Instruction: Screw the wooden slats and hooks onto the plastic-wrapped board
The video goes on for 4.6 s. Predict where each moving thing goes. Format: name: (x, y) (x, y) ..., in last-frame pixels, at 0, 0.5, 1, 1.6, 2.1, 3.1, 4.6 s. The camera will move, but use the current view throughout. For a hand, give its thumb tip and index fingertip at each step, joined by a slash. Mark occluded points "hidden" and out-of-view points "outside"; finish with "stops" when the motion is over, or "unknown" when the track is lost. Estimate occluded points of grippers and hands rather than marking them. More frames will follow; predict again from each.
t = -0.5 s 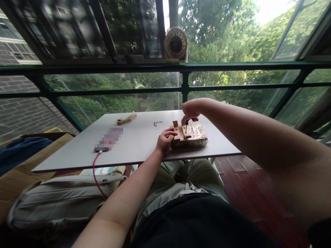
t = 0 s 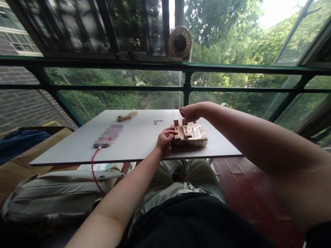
right hand: (184, 124)/(184, 121) (187, 122)/(188, 119) (182, 124)/(182, 121) (188, 121)/(188, 119) (187, 121)/(189, 118) (192, 121)/(192, 119) (184, 124)/(184, 121)

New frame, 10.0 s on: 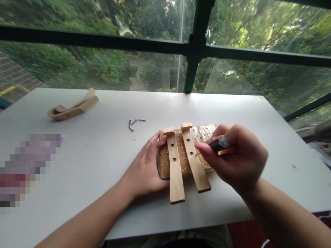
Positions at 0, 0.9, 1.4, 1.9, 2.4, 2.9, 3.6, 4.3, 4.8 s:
black-handled screwdriver: (216, 145) (227, 123) (232, 122) (226, 126) (224, 127) (224, 127) (229, 125) (243, 133) (239, 145)
curved wooden hook: (78, 109) (78, 109) (78, 109) (78, 109) (78, 109) (76, 107) (102, 93) (221, 124) (218, 137)
left hand: (174, 179)/(166, 139) (167, 176)/(160, 137) (165, 177)/(159, 136) (162, 192)/(158, 137) (76, 106)/(71, 100) (72, 112)/(67, 108) (105, 101)/(100, 95) (209, 126)/(209, 123) (202, 134)/(203, 133)
right hand: (198, 151)/(222, 155) (226, 129)/(224, 119) (233, 126)/(231, 117) (224, 130)/(223, 122) (220, 130)/(219, 124) (220, 131)/(219, 125) (223, 127)/(221, 124) (232, 136)/(235, 123) (223, 146)/(224, 137)

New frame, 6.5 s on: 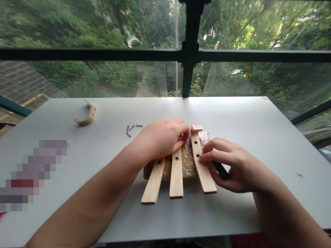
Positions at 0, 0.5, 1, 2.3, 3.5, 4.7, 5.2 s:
black-handled screwdriver: (218, 166) (225, 143) (209, 147) hidden (225, 161) (220, 158) (220, 158)
left hand: (185, 139)/(184, 139) (183, 137)/(185, 137) (187, 132)/(195, 126) (187, 135)/(200, 124) (186, 135)/(198, 124) (183, 134)/(197, 125) (179, 134)/(196, 125)
right hand: (214, 170)/(201, 163) (221, 149)/(212, 138) (205, 156)/(194, 149) (201, 162)/(189, 159) (212, 171)/(207, 160) (205, 168)/(198, 158) (204, 168)/(199, 159)

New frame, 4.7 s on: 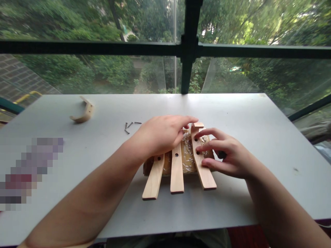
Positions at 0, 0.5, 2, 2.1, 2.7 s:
black-handled screwdriver: (219, 154) (219, 154) (249, 139) (248, 138) (250, 133)
left hand: (183, 130)/(197, 121) (179, 130)/(196, 121) (93, 100)/(100, 95) (116, 127)/(117, 121) (124, 137)/(130, 134)
right hand: (204, 164)/(198, 154) (204, 164)/(199, 155) (234, 129)/(236, 124) (233, 132)/(238, 121) (238, 137)/(251, 117)

